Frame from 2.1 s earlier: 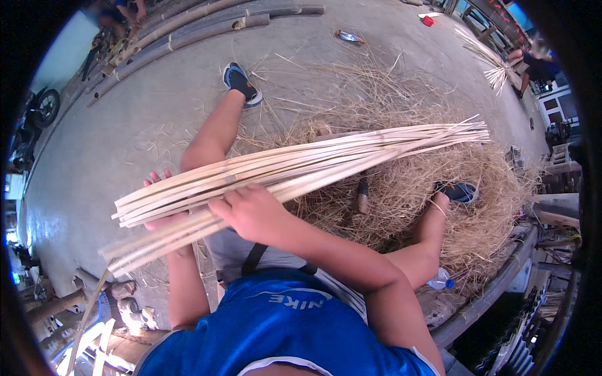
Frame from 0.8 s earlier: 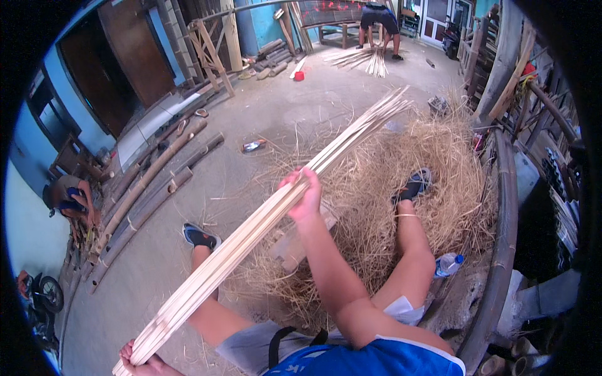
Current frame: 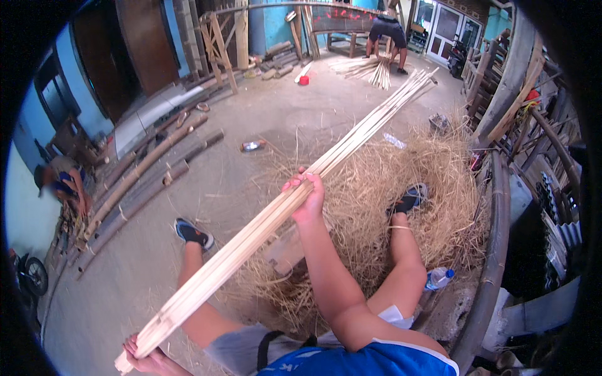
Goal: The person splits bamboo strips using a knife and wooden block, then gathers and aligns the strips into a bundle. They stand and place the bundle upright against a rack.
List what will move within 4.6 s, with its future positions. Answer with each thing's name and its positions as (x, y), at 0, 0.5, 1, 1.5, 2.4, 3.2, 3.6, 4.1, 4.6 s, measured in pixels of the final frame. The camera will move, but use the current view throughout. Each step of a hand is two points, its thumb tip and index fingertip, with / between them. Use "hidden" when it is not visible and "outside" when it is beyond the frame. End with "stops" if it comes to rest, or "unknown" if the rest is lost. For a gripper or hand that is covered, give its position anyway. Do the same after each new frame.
bundle of bamboo strips: (287, 202) (253, 258) (241, 278) (235, 286) (272, 256) (294, 239) (302, 232) (289, 234) (268, 244)
thin bamboo tying strip: hidden hidden hidden hidden hidden hidden hidden (478, 269) (258, 290)
left hand: (127, 348)/(132, 353) (131, 333)/(134, 334) (146, 334)/(149, 328) (111, 352)/(123, 335) (239, 288)/(231, 266) (241, 293)/(233, 279) (238, 286)/(232, 271) (229, 287)/(227, 273) (230, 279)/(228, 267)
right hand: (309, 174)/(302, 169) (321, 209)/(323, 220) (249, 287)/(234, 270) (255, 287)/(239, 271) (247, 285)/(240, 272) (425, 284)/(425, 283) (391, 332)/(389, 331) (478, 273)/(486, 264) (262, 284)/(263, 281)

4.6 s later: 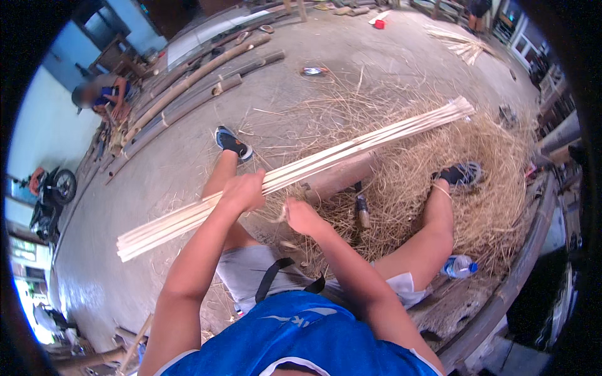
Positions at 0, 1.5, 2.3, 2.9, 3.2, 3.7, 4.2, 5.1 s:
bundle of bamboo strips: (306, 166) (314, 183) (305, 188) (293, 194) (296, 193) stops
thin bamboo tying strip: (283, 212) (284, 211) (290, 205) (295, 202) (300, 205) (297, 206) (297, 211) (303, 206)
left hand: (256, 193)/(259, 180) (269, 216)/(291, 193) (271, 218)/(289, 189) (291, 210)/(294, 193) (292, 209)/(296, 194) (291, 211)/(295, 194) (294, 211)/(297, 194) (299, 207)/(303, 191)
right hand: (289, 207)/(291, 205) (285, 210)/(283, 209) (292, 203)/(288, 213) (298, 201)/(296, 212) (301, 211)/(300, 217) (301, 212)/(303, 214) (300, 220)/(301, 226) (305, 210)/(305, 219)

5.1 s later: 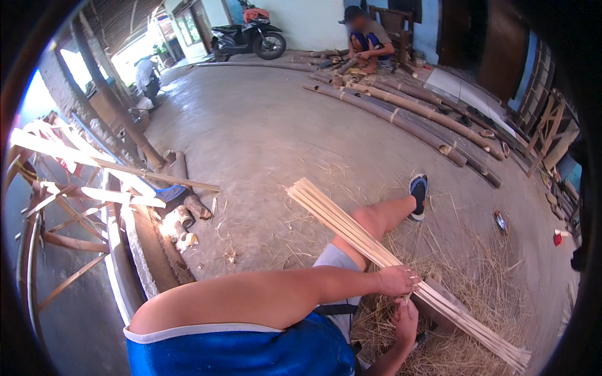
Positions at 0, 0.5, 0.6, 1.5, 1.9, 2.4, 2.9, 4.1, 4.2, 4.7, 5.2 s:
bundle of bamboo strips: (416, 284) (417, 286) (417, 286) (417, 287) (424, 290) (430, 295) (430, 295) stops
thin bamboo tying strip: (407, 297) (416, 298) (412, 298) (409, 296) (409, 281) (406, 279) (402, 277) (400, 276) (399, 277) (400, 276) (400, 271)
left hand: (403, 292)/(417, 288) (403, 292)/(417, 288) (403, 292)/(416, 288) (409, 295)/(415, 289) (410, 275)/(416, 274) (410, 276)/(411, 274) (413, 269)/(413, 268) (400, 271)/(405, 263) (401, 273)/(405, 267) (404, 276)/(402, 275) (402, 272)/(403, 273)
right hand: (405, 301)/(397, 303) (419, 304)/(418, 305) (412, 306)/(409, 309) (401, 295)/(398, 294) (404, 288)/(406, 289) (400, 279)/(402, 278) (364, 291)/(363, 292) (397, 274)/(391, 278) (396, 275)/(390, 278) (398, 273)/(395, 273) (400, 270)/(397, 269)

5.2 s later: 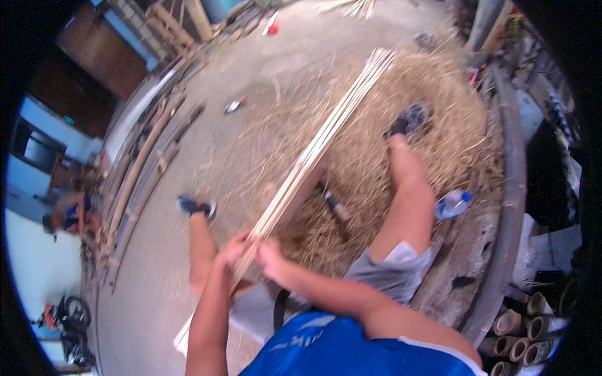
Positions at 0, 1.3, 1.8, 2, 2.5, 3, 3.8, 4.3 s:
bundle of bamboo strips: (285, 196) (282, 201) (288, 191) (279, 181) (231, 147) (244, 154) (277, 132) (302, 73)
thin bamboo tying strip: (255, 239) (260, 237) (259, 236) (243, 227) (198, 171) (214, 184) (202, 207) hidden
left hand: (255, 237)/(259, 234) (259, 236)/(264, 235) (262, 236)/(259, 238) (254, 239)/(241, 229) (208, 192)/(193, 175) (223, 201)/(217, 188) (211, 225)/(203, 211) (194, 213)/(191, 204)
right hand: (254, 239)/(253, 242) (259, 244)/(267, 235) (287, 229)/(294, 212) (360, 199)/(365, 185) (448, 213)/(457, 202) (469, 212)/(481, 192) (309, 104)/(318, 122) (283, 79)/(280, 84)

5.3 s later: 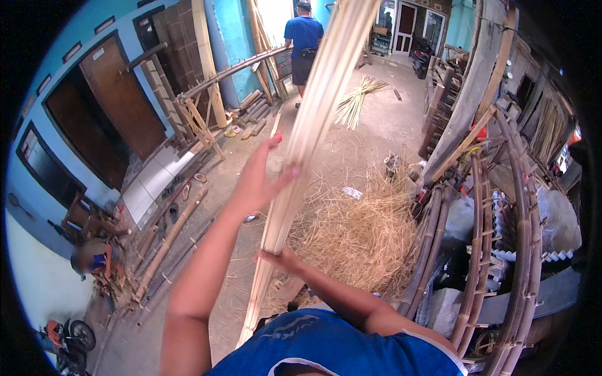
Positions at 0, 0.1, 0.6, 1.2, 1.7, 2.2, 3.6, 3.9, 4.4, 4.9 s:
bundle of bamboo strips: (280, 216) (280, 191) (288, 159) (301, 200) (308, 204) (324, 194) (313, 198) (316, 186) (342, 174) (341, 165)
left hand: (293, 172)/(279, 146) (302, 138)/(288, 121) (306, 108)/(300, 110) (313, 174)/(311, 165) (314, 177)/(313, 167) (336, 191)/(335, 178) (316, 171)/(310, 164) (321, 154)/(319, 155) (347, 160)/(348, 158) (344, 162)/(342, 159)
right hand: (259, 254)/(258, 254) (259, 246)/(258, 246) (286, 220)/(293, 197) (309, 236)/(310, 217) (350, 198)/(346, 204) (359, 169)/(355, 158) (381, 202)/(388, 196) (351, 220)/(351, 216) (358, 122)/(359, 119) (363, 71)/(366, 80)

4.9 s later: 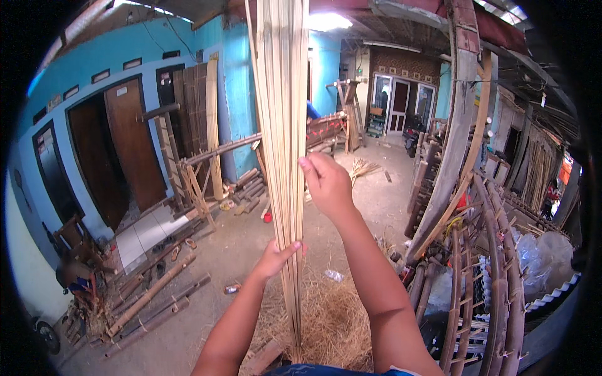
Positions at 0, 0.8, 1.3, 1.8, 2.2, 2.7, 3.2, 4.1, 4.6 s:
bundle of bamboo strips: (290, 246) (286, 246) (311, 245) (315, 247) (303, 251) (299, 256) (299, 259) (300, 267) (276, 258)
left hand: (299, 244)/(300, 241) (297, 244)/(296, 244) (323, 248)/(314, 244) (327, 246)/(320, 240) (315, 247)/(313, 244) (310, 250)/(309, 246) (293, 257)/(293, 249) (315, 276)/(307, 252) (283, 256)/(271, 244)
right hand: (303, 163)/(309, 170) (308, 105)/(321, 120) outside outside (304, 34)/(310, 28) (319, 132)/(334, 121) (303, 231)/(296, 228) (309, 247)/(306, 230) (270, 310)/(289, 287)

